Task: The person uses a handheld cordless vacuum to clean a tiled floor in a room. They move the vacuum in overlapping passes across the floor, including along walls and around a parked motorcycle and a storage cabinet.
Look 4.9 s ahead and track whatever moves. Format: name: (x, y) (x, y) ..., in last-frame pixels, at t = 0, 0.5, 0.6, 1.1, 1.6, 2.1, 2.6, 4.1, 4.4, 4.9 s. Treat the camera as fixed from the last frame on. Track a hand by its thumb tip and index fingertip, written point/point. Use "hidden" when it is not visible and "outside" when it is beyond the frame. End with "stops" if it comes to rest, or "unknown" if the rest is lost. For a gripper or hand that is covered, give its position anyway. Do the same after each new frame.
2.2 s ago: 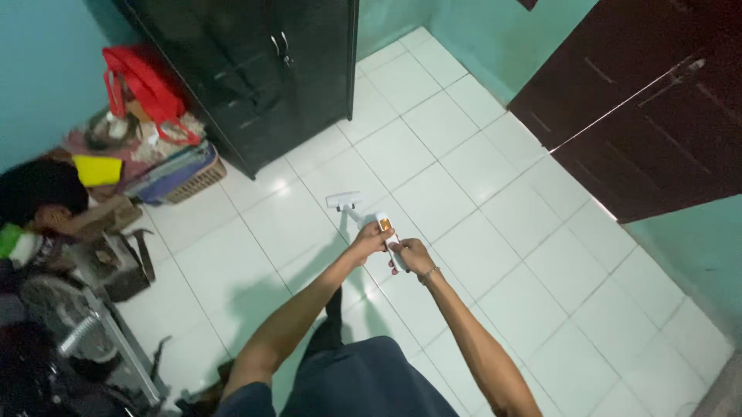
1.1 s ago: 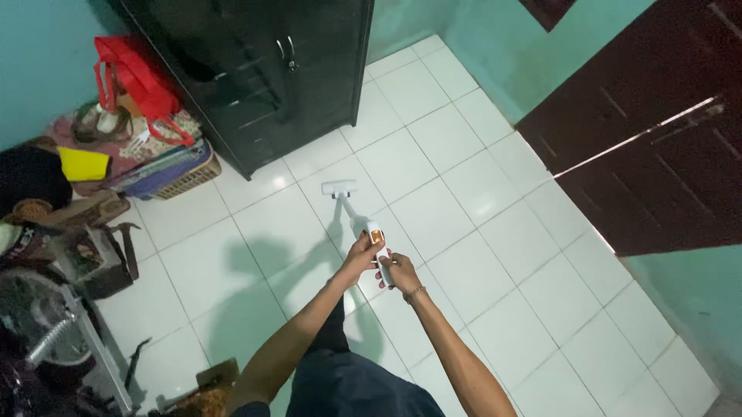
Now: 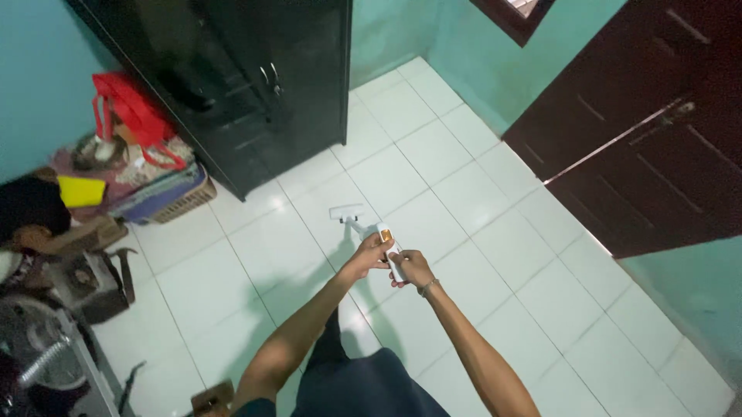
white cordless stick vacuum: (372, 232) (415, 310) (416, 306) (394, 224) (377, 129) (384, 144) (408, 245) (433, 162) (440, 140) (456, 89)
left hand: (395, 239)/(390, 239) (435, 323)/(426, 318) (435, 318)/(426, 312) (413, 241)/(407, 239) (393, 140)/(389, 145) (404, 157)/(400, 162) (430, 260)/(424, 258) (456, 173)/(449, 177) (460, 148)/(453, 154) (475, 89)/(465, 98)
right hand: (389, 256)/(389, 266) (430, 347)/(428, 358) (431, 342)/(427, 350) (408, 255)/(406, 263) (388, 154)/(386, 162) (399, 165)/(397, 175) (423, 275)/(420, 283) (453, 182)/(448, 192) (459, 158)/(453, 168) (473, 102)/(471, 113)

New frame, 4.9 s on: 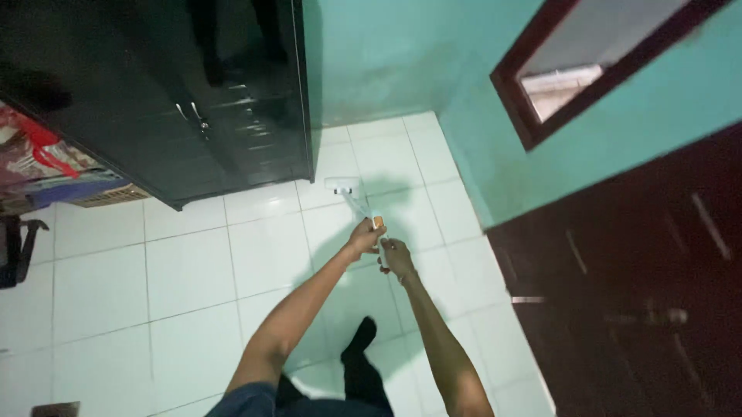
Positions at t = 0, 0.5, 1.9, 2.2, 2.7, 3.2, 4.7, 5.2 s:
white cordless stick vacuum: (368, 214) (390, 245) outside outside outside outside (482, 368) outside
left hand: (387, 225)/(378, 226) (416, 253)/(408, 254) outside outside outside outside (517, 391)/(498, 379) outside
right hand: (381, 239)/(377, 249) (413, 265)/(410, 279) outside outside outside outside (509, 399)/(502, 404) outside

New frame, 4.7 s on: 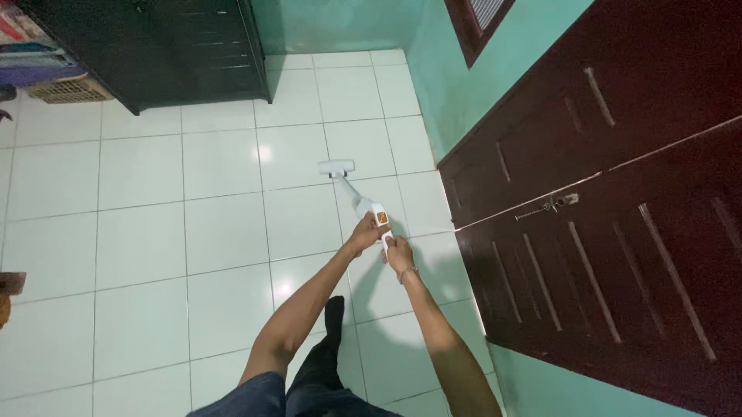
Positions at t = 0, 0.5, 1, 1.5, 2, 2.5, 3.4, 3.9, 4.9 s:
white cordless stick vacuum: (365, 206) (388, 263) (406, 333) (391, 261) (372, 173) (377, 105) outside outside outside
left hand: (391, 223)/(381, 221) (419, 281)/(408, 274) (437, 352)/(426, 339) (418, 284)/(408, 277) (395, 182)/(389, 184) (400, 116)/(391, 118) outside/(362, 7) outside outside
right hand: (389, 237)/(384, 244) (410, 294)/(406, 302) (432, 374)/(427, 377) (411, 299)/(406, 302) (389, 198)/(385, 204) (393, 135)/(390, 142) (365, 13)/(362, 22) outside outside

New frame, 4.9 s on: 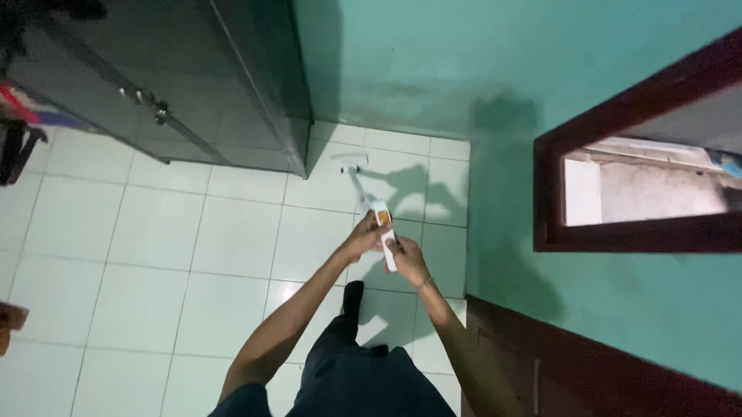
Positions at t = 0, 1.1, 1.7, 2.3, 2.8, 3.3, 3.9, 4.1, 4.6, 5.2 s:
white cordless stick vacuum: (372, 205) (375, 288) (393, 178) (426, 255) (436, 288) (454, 190) (484, 284) (485, 312) (486, 229) (506, 222)
left hand: (392, 222)/(385, 218) (392, 315)/(388, 302) (408, 199)/(403, 195) (448, 278)/(440, 270) (455, 309)/(444, 297) (475, 207)/(463, 203) (506, 302)/(492, 292) (511, 336)/(495, 321) (507, 252)/(490, 241) (527, 241)/(510, 233)
right hand: (385, 239)/(383, 252) (376, 328)/(372, 338) (397, 211)/(393, 221) (437, 294)/(432, 304) (447, 326)/(440, 336) (466, 221)/(458, 229) (497, 318)/(492, 330) (499, 350)/(493, 358) (497, 266)/(489, 271) (521, 255)/(514, 263)

